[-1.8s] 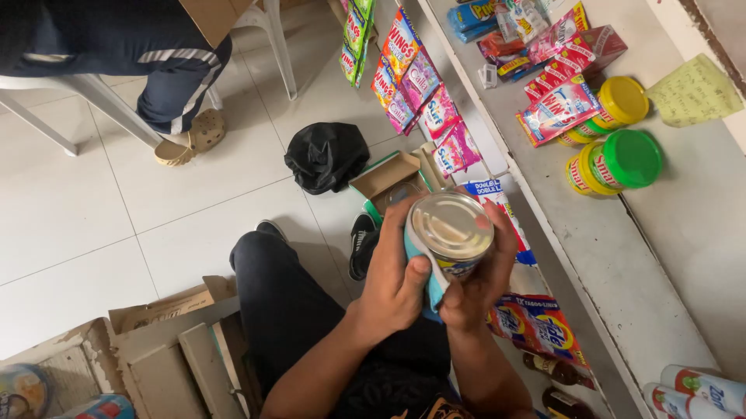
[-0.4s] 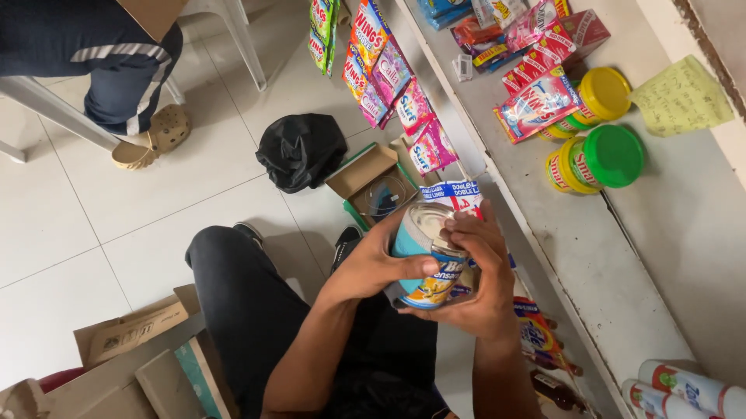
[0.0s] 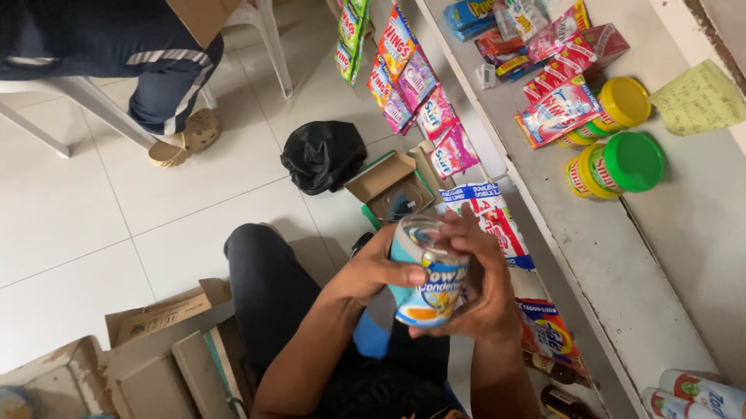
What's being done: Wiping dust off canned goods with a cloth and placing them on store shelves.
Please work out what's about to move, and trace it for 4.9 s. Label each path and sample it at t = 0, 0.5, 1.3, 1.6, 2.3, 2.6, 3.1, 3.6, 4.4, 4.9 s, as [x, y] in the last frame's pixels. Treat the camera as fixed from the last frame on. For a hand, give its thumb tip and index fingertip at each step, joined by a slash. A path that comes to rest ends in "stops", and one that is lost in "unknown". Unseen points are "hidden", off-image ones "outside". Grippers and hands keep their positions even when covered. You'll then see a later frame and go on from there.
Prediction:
blue and yellow condensed milk can: [429, 272] [434, 248] [418, 249] [400, 293] [404, 231] [411, 270] [425, 246] [432, 238] [421, 245] [403, 238]
blue and grey cloth: [382, 305] [415, 264] [399, 275] [356, 310] [375, 268] [363, 296] [385, 278] [412, 258] [388, 268] [381, 247]
left hand: [432, 290]/[449, 243] [464, 294]/[432, 185] [449, 308]/[402, 169] [386, 320]/[427, 260] [427, 274]/[427, 191] [384, 286]/[442, 232] [434, 291]/[443, 226] [458, 294]/[446, 197] [433, 285]/[438, 222] [426, 272]/[424, 210]
right hand: [402, 324]/[451, 243] [460, 266]/[460, 239] [418, 265]/[444, 258] [388, 296]/[427, 262] [411, 252]/[424, 222] [407, 284]/[449, 241] [413, 266]/[455, 234] [448, 260]/[460, 232] [424, 256]/[447, 230] [399, 254]/[426, 219]

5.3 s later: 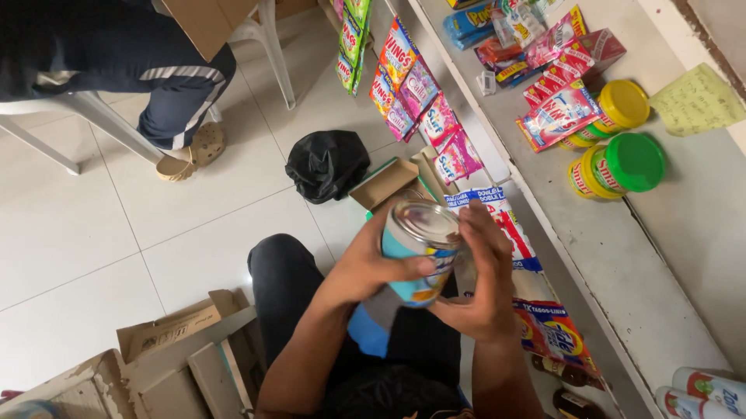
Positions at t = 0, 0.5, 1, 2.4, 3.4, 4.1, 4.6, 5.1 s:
blue and yellow condensed milk can: [421, 250] [419, 279] [425, 254] [411, 247] [416, 261] [402, 280] [390, 252] [403, 295]
blue and grey cloth: [380, 300] [373, 311] [404, 272] [394, 269] [366, 309] [365, 305] [374, 280] [371, 324]
left hand: [433, 280]/[431, 216] [396, 290]/[434, 244] [433, 300]/[433, 223] [427, 292]/[412, 219] [401, 268]/[424, 242] [377, 274]/[415, 241] [407, 279]/[392, 202] [380, 289]/[407, 234]
right hand: [413, 268]/[462, 224] [407, 307]/[461, 257] [414, 276]/[457, 251] [403, 291]/[438, 240] [405, 296]/[447, 222] [404, 331]/[430, 251] [399, 283]/[409, 233] [409, 310]/[434, 254]

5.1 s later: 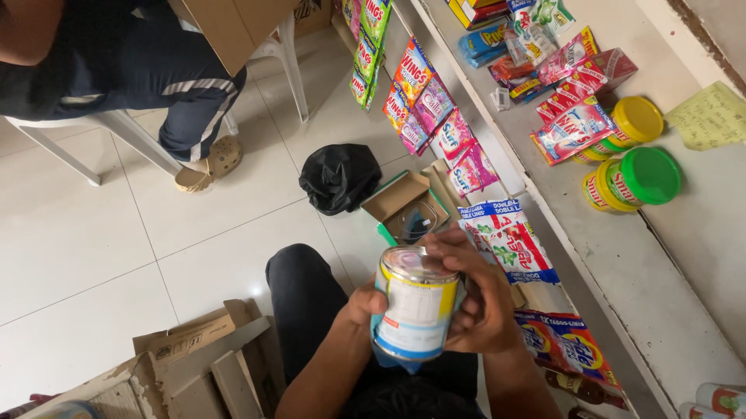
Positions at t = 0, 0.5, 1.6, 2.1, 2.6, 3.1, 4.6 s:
blue and yellow condensed milk can: [415, 303] [422, 263] [441, 264] [445, 270] [446, 311] [424, 255] [425, 286]
blue and grey cloth: [382, 332] [410, 281] [432, 284] [429, 290] [411, 326] [411, 273] [397, 296]
left hand: [392, 297]/[417, 244] [443, 293]/[413, 205] [469, 303]/[426, 201] [465, 313]/[438, 207] [435, 348]/[462, 234] [441, 294]/[413, 198] [432, 329]/[431, 206]
right hand: [423, 316]/[448, 261] [417, 298]/[438, 252] [454, 277]/[458, 230] [461, 296]/[470, 255] [437, 296]/[474, 278] [428, 281]/[454, 235] [422, 301]/[457, 251]

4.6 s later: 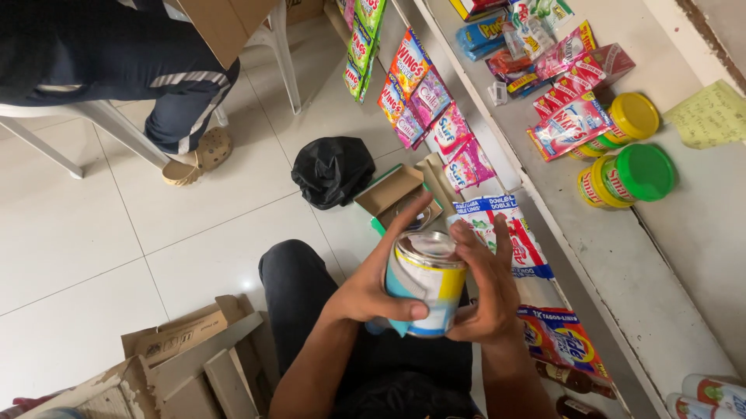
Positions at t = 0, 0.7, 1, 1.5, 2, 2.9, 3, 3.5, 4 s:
blue and yellow condensed milk can: [425, 283] [421, 275] [430, 288] [417, 260] [427, 273] [426, 278] [430, 279] [431, 276] [434, 274]
blue and grey cloth: [396, 293] [390, 308] [400, 298] [399, 271] [400, 295] [400, 306] [403, 313] [403, 300] [409, 295]
left hand: [433, 328]/[431, 201] [428, 304]/[420, 193] [436, 321]/[432, 196] [435, 289]/[408, 180] [438, 295]/[428, 192] [438, 318]/[441, 197] [435, 315]/[445, 209] [439, 313]/[450, 232] [445, 318]/[444, 211]
right hand: [422, 298]/[458, 248] [403, 315]/[452, 246] [420, 308]/[460, 251] [408, 286]/[455, 223] [431, 266]/[454, 219] [414, 298]/[449, 262] [416, 302]/[453, 262] [417, 289]/[457, 258] [409, 296]/[451, 268]

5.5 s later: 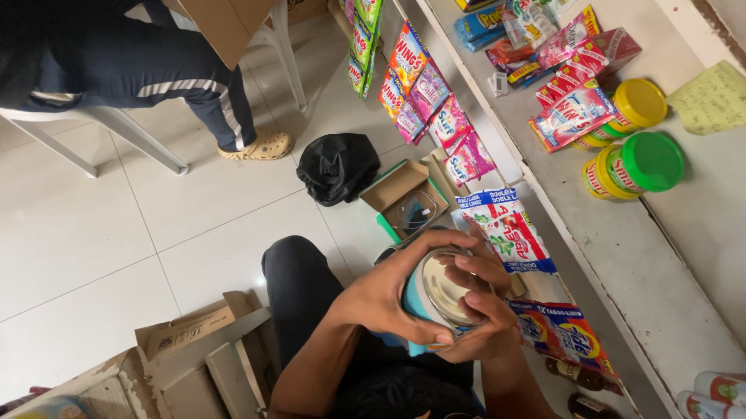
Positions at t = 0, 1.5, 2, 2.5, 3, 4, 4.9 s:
blue and yellow condensed milk can: [446, 293] [334, 340] [385, 316] [393, 329] [395, 353] [393, 335] [409, 328]
blue and grey cloth: [414, 308] [324, 366] [356, 373] [373, 367] [368, 401] [368, 375] [376, 371]
left hand: [442, 344]/[471, 245] [346, 350]/[311, 258] [384, 334]/[380, 238] [405, 348]/[391, 253] [388, 382]/[396, 260] [382, 345]/[401, 243] [405, 345]/[408, 241]
right hand: [433, 305]/[467, 299] [337, 349]/[346, 313] [384, 314]/[425, 261] [392, 347]/[426, 294] [425, 315]/[422, 282] [416, 317]/[420, 273] [411, 305]/[432, 267]

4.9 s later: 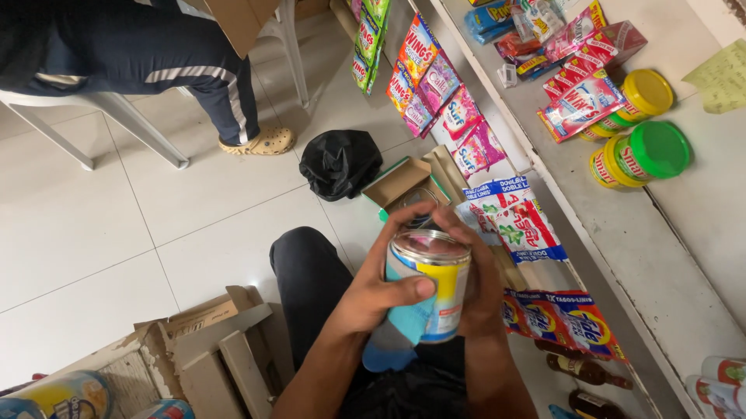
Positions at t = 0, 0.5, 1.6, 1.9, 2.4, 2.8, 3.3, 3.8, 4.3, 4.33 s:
blue and yellow condensed milk can: [429, 284] [433, 279] [429, 308] [415, 274] [427, 309] [417, 273] [426, 306] [417, 275] [415, 295] [415, 294]
blue and grey cloth: [400, 320] [405, 313] [397, 332] [402, 313] [395, 336] [412, 309] [400, 334] [410, 310] [392, 325] [391, 324]
left hand: [430, 292]/[429, 205] [433, 287]/[435, 211] [410, 305]/[451, 227] [431, 296]/[408, 200] [418, 315]/[440, 220] [435, 295]/[408, 204] [425, 312]/[438, 221] [438, 301]/[407, 206] [412, 297]/[421, 215] [414, 297]/[418, 214]
right hand: [429, 266]/[450, 229] [433, 294]/[464, 237] [446, 295]/[459, 259] [420, 308]/[451, 241] [427, 285]/[452, 260] [415, 301]/[443, 246] [427, 288]/[457, 261] [414, 316]/[439, 258] [399, 360]/[437, 251] [397, 351]/[439, 248]

